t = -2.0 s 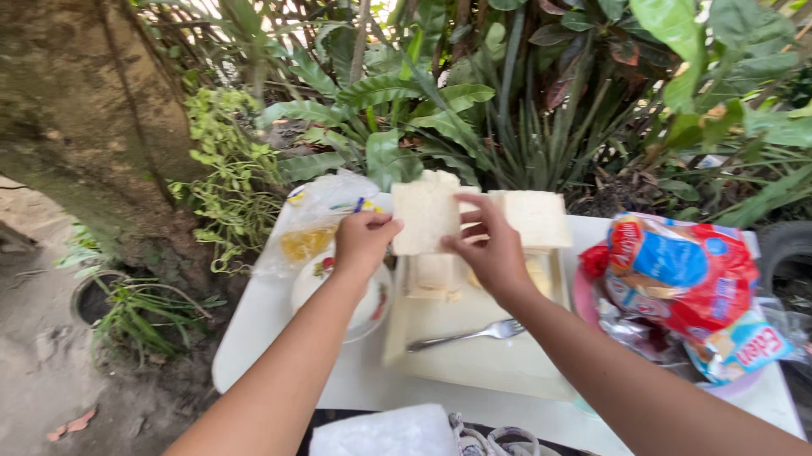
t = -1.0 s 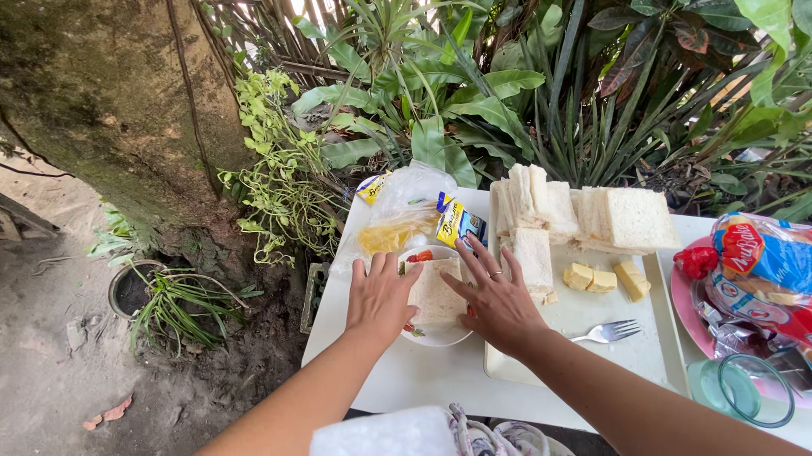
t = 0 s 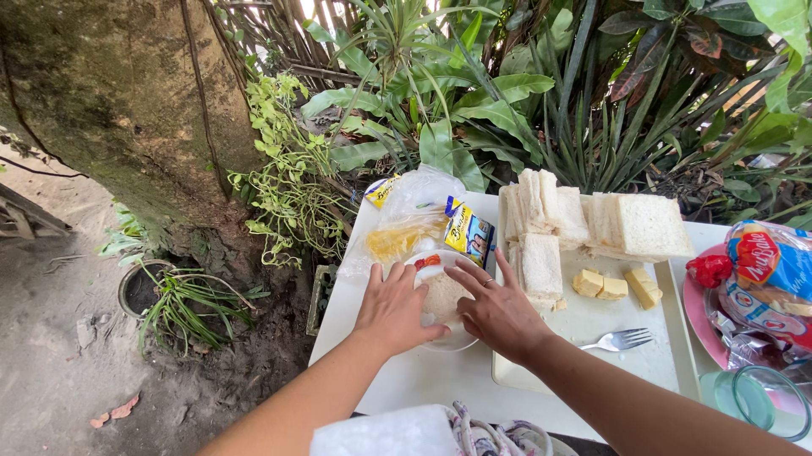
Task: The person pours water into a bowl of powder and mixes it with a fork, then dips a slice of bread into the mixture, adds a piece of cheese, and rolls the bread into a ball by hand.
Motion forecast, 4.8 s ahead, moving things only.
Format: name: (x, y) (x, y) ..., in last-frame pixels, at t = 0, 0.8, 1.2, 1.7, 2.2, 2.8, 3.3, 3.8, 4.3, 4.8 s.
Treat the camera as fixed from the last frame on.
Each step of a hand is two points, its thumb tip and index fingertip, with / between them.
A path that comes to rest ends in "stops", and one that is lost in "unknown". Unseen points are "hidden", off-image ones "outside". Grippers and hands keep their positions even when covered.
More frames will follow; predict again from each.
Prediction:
white bread slice: (441, 298) (441, 302) (440, 298) (439, 303) (440, 304) (440, 304) (440, 304) (443, 314) (436, 309) (428, 280)
left hand: (443, 335)/(421, 295) (426, 285)/(409, 287) (414, 313)/(428, 262) (422, 323)/(427, 268) (424, 324)/(427, 274) (425, 316)/(422, 272) (415, 314)/(428, 271) (418, 315)/(415, 290) (422, 292)/(421, 280) (425, 265)/(420, 256)
right hand: (466, 322)/(468, 321) (463, 284)/(470, 271) (463, 333)/(444, 270) (459, 333)/(450, 277) (455, 336)/(451, 281) (449, 327)/(450, 270) (462, 328)/(457, 284) (465, 321)/(471, 297) (462, 304)/(460, 276) (467, 275)/(468, 265)

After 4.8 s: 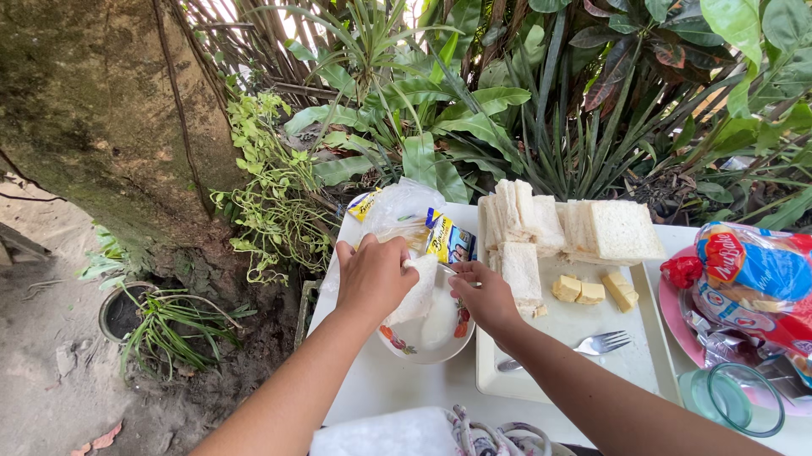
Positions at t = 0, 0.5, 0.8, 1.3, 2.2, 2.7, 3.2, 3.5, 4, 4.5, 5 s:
white bread slice: (414, 289) (442, 296) (439, 299) (434, 281) (431, 284) (429, 284) (431, 287) (431, 287) (429, 292) (435, 297) (537, 261)
left hand: (411, 274)/(405, 266) (439, 292)/(440, 277) (401, 297)/(391, 279) (414, 284)/(408, 288) (422, 279)/(412, 270) (418, 275)/(409, 272) (422, 277)/(412, 275) (420, 275)/(400, 283) (425, 273)/(416, 266) (412, 288)/(408, 283) (513, 245)/(507, 242)
right hand: (453, 282)/(454, 272) (436, 267)/(429, 280) (444, 283)/(443, 273) (454, 270)/(453, 265) (446, 279)/(449, 264) (443, 279)/(444, 266) (442, 278)/(444, 269) (445, 274)/(445, 267) (438, 273)/(441, 272) (453, 282)/(457, 264) (559, 245)/(565, 232)

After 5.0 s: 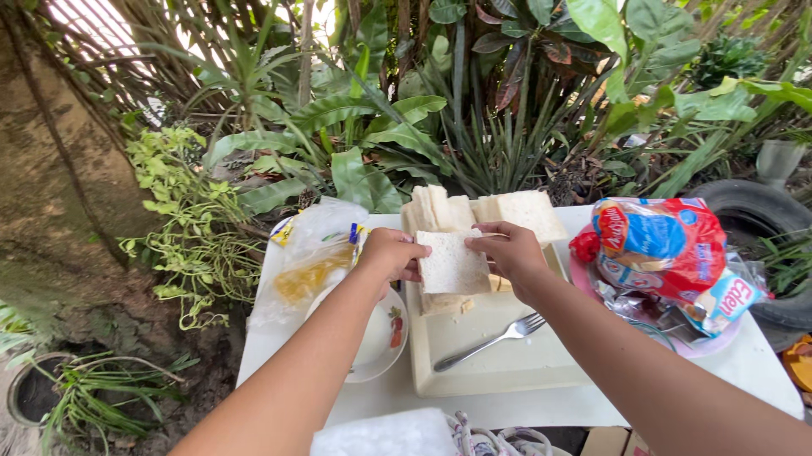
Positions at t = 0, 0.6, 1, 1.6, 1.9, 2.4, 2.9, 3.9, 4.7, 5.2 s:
white bread slice: (453, 262) (502, 225) (495, 225) (496, 231) (496, 216) (520, 248) (517, 253) stops
small cheese cube: (479, 281) (479, 281) (479, 281) (479, 281) (479, 281) (479, 281) hidden hidden (509, 244) (500, 244)
left hand: (428, 251)/(423, 249) (478, 222)/(461, 196) (488, 241)/(464, 207) (480, 225)/(465, 223) (468, 202)/(461, 202) (450, 267)/(453, 263) (457, 282)/(461, 268) (457, 284)/(456, 264) (515, 254)/(512, 231) (502, 259)/(494, 234)
right hand: (468, 244)/(474, 231) (518, 225)/(520, 198) (503, 244)/(500, 205) (506, 215)/(506, 210) (530, 175)/(514, 191) (563, 208)/(508, 225) (568, 213)/(509, 233) (561, 207)/(503, 230) (547, 207)/(492, 225) (523, 218)/(486, 220)

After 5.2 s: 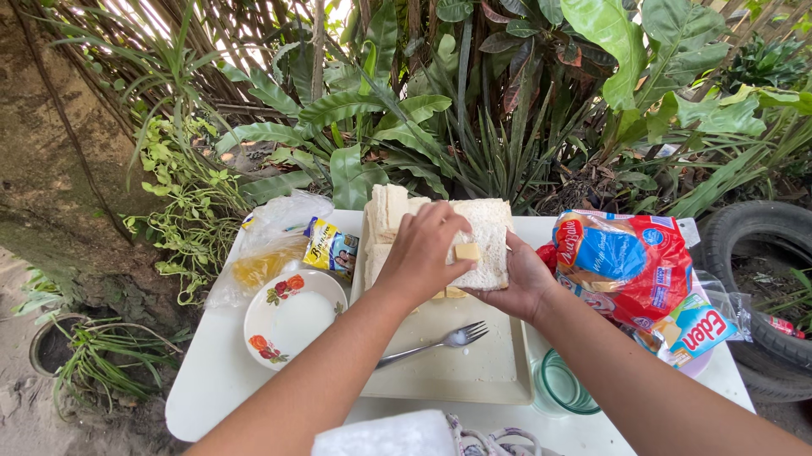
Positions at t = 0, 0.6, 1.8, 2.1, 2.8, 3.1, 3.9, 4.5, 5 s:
white bread slice: (482, 260) (474, 265) (474, 262) (476, 260) (468, 263) (466, 265) (479, 275) (480, 276) (454, 273)
left hand: (465, 268)/(457, 242) (450, 254)/(456, 249) (441, 241)/(441, 219) (439, 276)/(459, 262) (434, 246)/(422, 256) (441, 242)/(426, 238) (451, 250)/(435, 186) (461, 248)/(473, 240) (457, 304)/(442, 253)
right hand: (498, 227)/(462, 226) (483, 237)/(457, 242) (499, 224)/(456, 233) (503, 224)/(461, 230) (459, 247)/(439, 247) (459, 249)/(442, 250) (469, 253)/(457, 251) (472, 254)/(458, 253) (450, 237)/(431, 248)

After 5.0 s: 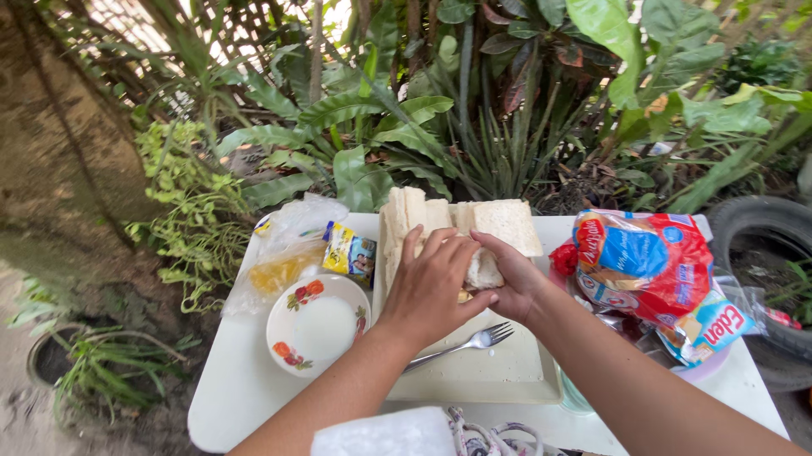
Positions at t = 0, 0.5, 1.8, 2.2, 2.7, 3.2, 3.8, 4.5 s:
white bread slice: (483, 267) (408, 281) (360, 283) (367, 287) (365, 288) (361, 285) (354, 285) (351, 293)
left hand: (491, 298)/(475, 247) (403, 307)/(395, 272) (362, 283)/(351, 272) (355, 278)/(346, 266) (354, 288)/(350, 283) (346, 268)/(363, 268) (339, 264)/(354, 273) (342, 253)/(356, 281)
right hand: (476, 232)/(456, 243) (414, 238)/(384, 252) (378, 259)/(350, 270) (377, 260)/(353, 272) (372, 267)/(350, 284) (362, 269)/(351, 284) (363, 276)/(359, 292) (352, 286)/(358, 293)

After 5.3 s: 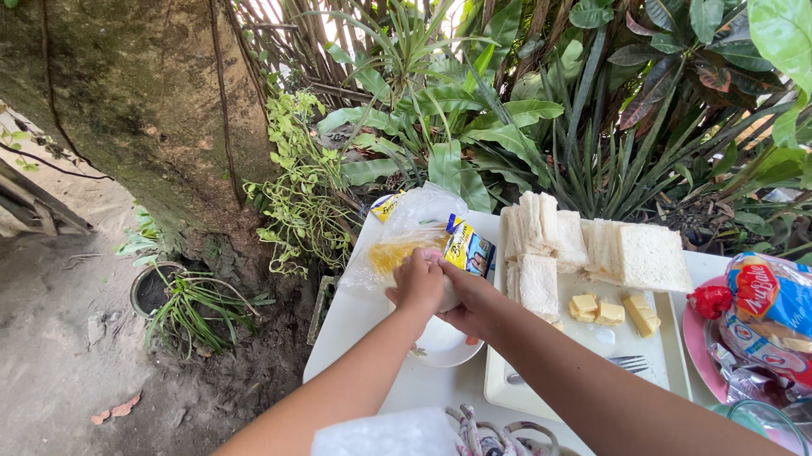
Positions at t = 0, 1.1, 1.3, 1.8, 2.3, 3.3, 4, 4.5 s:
white bread slice: (445, 289) (448, 277) (448, 275) (426, 276) (461, 278) (461, 278) (440, 264) (436, 269)
left hand: (434, 266)/(430, 258) (465, 296)/(450, 257) (466, 286)/(446, 256) (431, 237)/(437, 259) (452, 238)/(456, 251) (460, 277)/(455, 270) (444, 256)/(440, 258) (423, 246)/(434, 251)
right hand: (441, 260)/(428, 268) (458, 265)/(439, 268) (457, 263)/(439, 273) (449, 249)/(436, 267) (466, 247)/(444, 257) (469, 245)/(442, 265) (453, 253)/(443, 262) (446, 255)/(443, 267)

